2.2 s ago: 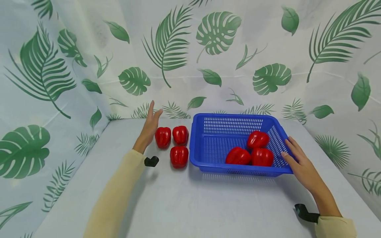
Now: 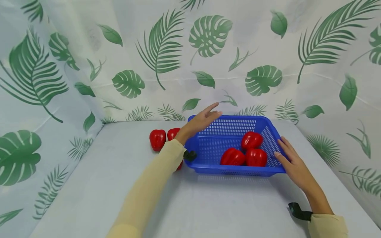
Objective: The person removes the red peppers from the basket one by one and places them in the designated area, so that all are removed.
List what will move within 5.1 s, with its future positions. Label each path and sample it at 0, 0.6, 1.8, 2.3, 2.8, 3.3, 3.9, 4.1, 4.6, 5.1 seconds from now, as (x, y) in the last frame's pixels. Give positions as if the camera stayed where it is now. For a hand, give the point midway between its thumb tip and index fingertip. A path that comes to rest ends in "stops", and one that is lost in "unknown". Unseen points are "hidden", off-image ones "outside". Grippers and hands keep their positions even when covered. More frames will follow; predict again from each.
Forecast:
red bell pepper: (233, 158) (233, 158) (232, 159) (233, 155) (230, 147) (223, 142) (210, 136) (205, 134) (192, 132) (181, 135)
left hand: (226, 109) (238, 132) (239, 156) (240, 149) (236, 141) (229, 135) (216, 128) (210, 125) (196, 124) (184, 127)

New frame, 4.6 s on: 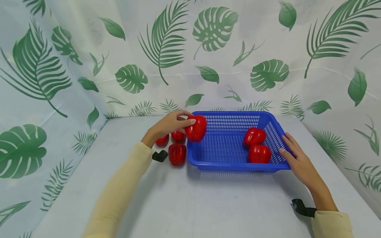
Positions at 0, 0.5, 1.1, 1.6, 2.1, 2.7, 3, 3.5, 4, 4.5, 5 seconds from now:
red bell pepper: (196, 128) (184, 131) (169, 134) (158, 138) (155, 148) (157, 153) stops
left hand: (200, 120) (187, 123) (171, 126) (161, 131) (159, 141) (162, 146) (162, 146) (163, 146) (161, 143) (155, 121) (163, 109)

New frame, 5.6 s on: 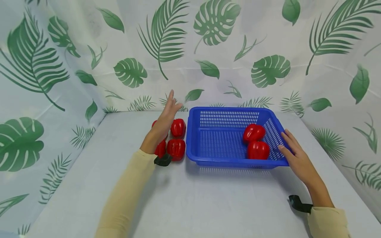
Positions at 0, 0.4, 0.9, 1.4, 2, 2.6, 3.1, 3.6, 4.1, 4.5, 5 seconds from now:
red bell pepper: (254, 134) (254, 134) (254, 134) (254, 134) (254, 134) (254, 134) (254, 134) (254, 132) (252, 131) (252, 130) (248, 126)
left hand: (184, 97) (201, 97) (222, 100) (235, 103) (244, 110) (255, 116) (260, 119) (261, 125) (259, 128) (259, 125) (254, 120)

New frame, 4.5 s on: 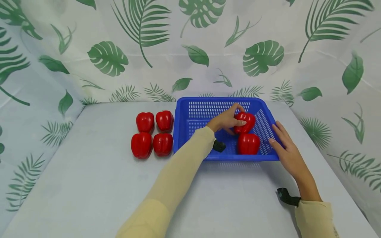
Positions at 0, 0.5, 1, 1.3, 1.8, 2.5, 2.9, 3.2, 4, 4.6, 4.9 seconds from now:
red bell pepper: (243, 123) (239, 119) (232, 111) (225, 109) (208, 106) (178, 102) (162, 100) (147, 102) (124, 109) (121, 122) (125, 125)
left hand: (251, 118) (246, 112) (238, 104) (230, 101) (213, 98) (185, 93) (168, 90) (152, 92) (129, 99) (126, 114) (128, 117)

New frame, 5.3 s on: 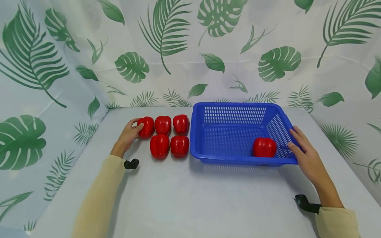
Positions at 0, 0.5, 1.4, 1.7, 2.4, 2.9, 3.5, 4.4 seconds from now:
left hand: (148, 121) (146, 120) (147, 96) (156, 93) (186, 89) (201, 86) (230, 87) (267, 114)

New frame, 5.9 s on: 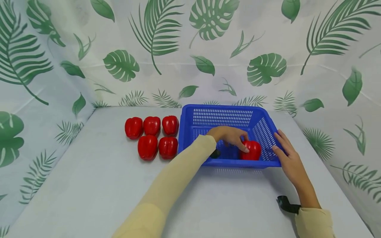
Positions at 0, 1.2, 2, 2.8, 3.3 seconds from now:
red bell pepper: (251, 151) (236, 132) (216, 123) (191, 119) (173, 118)
left hand: (254, 148) (242, 127) (221, 116) (196, 110) (177, 109)

